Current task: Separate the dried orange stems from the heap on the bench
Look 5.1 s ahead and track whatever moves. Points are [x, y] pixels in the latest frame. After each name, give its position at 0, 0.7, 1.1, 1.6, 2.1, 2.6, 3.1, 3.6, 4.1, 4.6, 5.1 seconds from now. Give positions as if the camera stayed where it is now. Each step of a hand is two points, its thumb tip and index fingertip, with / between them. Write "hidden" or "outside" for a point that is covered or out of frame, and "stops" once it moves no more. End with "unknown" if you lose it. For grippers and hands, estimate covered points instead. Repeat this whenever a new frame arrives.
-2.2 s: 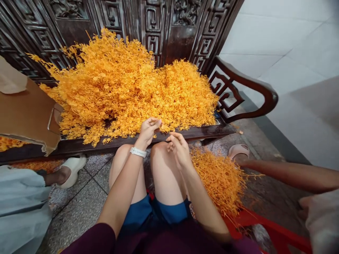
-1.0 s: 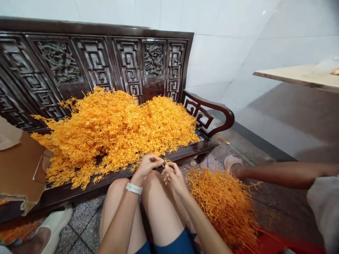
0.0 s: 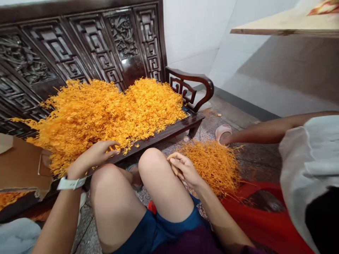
small dried orange flower sprig: hidden hidden hidden hidden hidden hidden hidden hidden hidden [122, 119] [123, 126]
left hand: [121, 151]/[122, 148] [142, 144]/[141, 142] [145, 133]/[143, 137] [142, 129]/[143, 128] [101, 107]/[95, 98] [104, 115]/[88, 101] [103, 120]/[91, 101] [102, 119]/[89, 102] [103, 118]/[88, 106] stops
right hand: [170, 159]/[168, 161] [156, 149]/[159, 155] [147, 134]/[147, 135] [146, 127]/[147, 129] [115, 107]/[118, 106] [116, 110]/[115, 110] [118, 113]/[117, 114] [114, 116]/[115, 116] [113, 127]/[108, 127] [116, 118]/[122, 124] [118, 117]/[125, 127]

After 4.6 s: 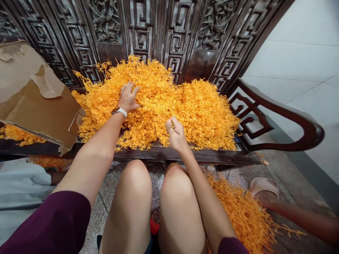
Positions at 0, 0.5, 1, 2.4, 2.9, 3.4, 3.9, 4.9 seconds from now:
small dried orange flower sprig: [173, 125] [173, 137] [181, 158] [204, 152] [212, 154] [216, 151] [207, 187] hidden
left hand: [146, 108]/[139, 88] [146, 108]/[140, 88] [146, 106]/[137, 87] [194, 134]/[190, 135] [204, 143]/[198, 139] [216, 146]/[214, 145] [197, 131]/[190, 127] [217, 168]/[224, 168]
right hand: [167, 120]/[168, 129] [175, 124]/[174, 138] [183, 152]/[178, 157] [213, 147]/[208, 153] [208, 153]/[211, 144] [217, 155]/[215, 156] [212, 191]/[209, 196] [168, 149]/[167, 151]

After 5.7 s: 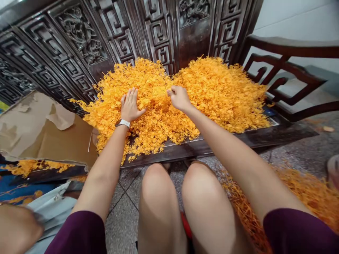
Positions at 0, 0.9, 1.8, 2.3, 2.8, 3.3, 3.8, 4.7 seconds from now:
branched dried orange flower stem: hidden hidden hidden hidden hidden [166, 96] outside [202, 62]
left hand: [146, 109]/[138, 89] [151, 112]/[151, 104] [151, 113]/[154, 103] [153, 115]/[152, 106] [145, 101]/[148, 101] [149, 99]/[141, 82] [136, 104]/[126, 89] [204, 56]/[205, 64]
right hand: [168, 92]/[171, 97] [177, 93]/[176, 103] [162, 119]/[168, 122] [171, 106]/[174, 109] [165, 107]/[165, 104] [162, 88]/[167, 88] outside [205, 57]/[208, 61]

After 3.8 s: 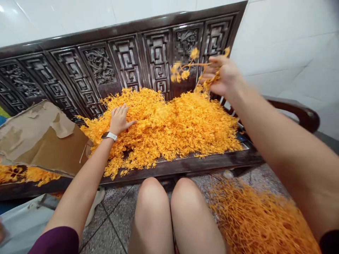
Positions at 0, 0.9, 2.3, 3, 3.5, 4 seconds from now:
branched dried orange flower stem: [200, 66] [188, 101] [160, 123] [176, 131] [191, 141] [198, 134]
left hand: [136, 120]/[129, 107] [190, 98]/[191, 102] [161, 109]/[158, 112] [196, 129]/[189, 126] [204, 133]/[199, 138] [202, 132]/[193, 139]
right hand: [207, 60]/[219, 65] [190, 100]/[192, 102] [201, 111]/[196, 116] [198, 114]/[190, 121] [198, 114]/[197, 126] [205, 111]/[201, 123]

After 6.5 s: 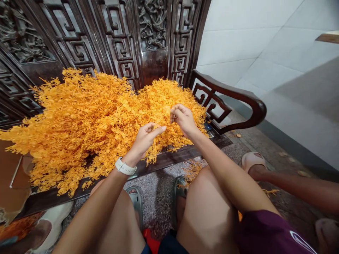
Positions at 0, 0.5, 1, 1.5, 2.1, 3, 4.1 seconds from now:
branched dried orange flower stem: [155, 134] [164, 131] [160, 134] [161, 137] [161, 138] [160, 150] [157, 149]
left hand: [167, 126]/[162, 130] [166, 123]/[163, 134] [161, 123]/[161, 128] [167, 130]/[165, 138] [167, 135]/[170, 135] [170, 134]/[165, 150] [165, 130]/[157, 145]
right hand: [171, 111]/[172, 113] [176, 102]/[179, 106] [172, 109]/[168, 118] [176, 104]/[177, 109] [170, 108]/[165, 116] [180, 109]/[185, 110] [175, 109]/[172, 114]

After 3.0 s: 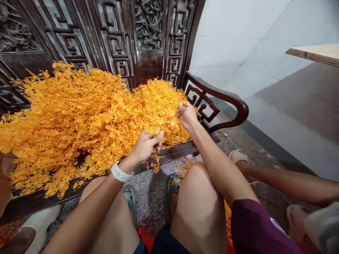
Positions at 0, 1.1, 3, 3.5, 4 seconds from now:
branched dried orange flower stem: [157, 147] [154, 146] [142, 141] [141, 144] [119, 121]
left hand: [166, 132]/[161, 147] [161, 128]/[154, 142] [155, 132]/[150, 141] [150, 123]/[148, 129] [104, 104]/[110, 105]
right hand: [175, 109]/[180, 109] [170, 109]/[167, 113] [159, 105]/[163, 103] [165, 102]/[168, 100] unknown

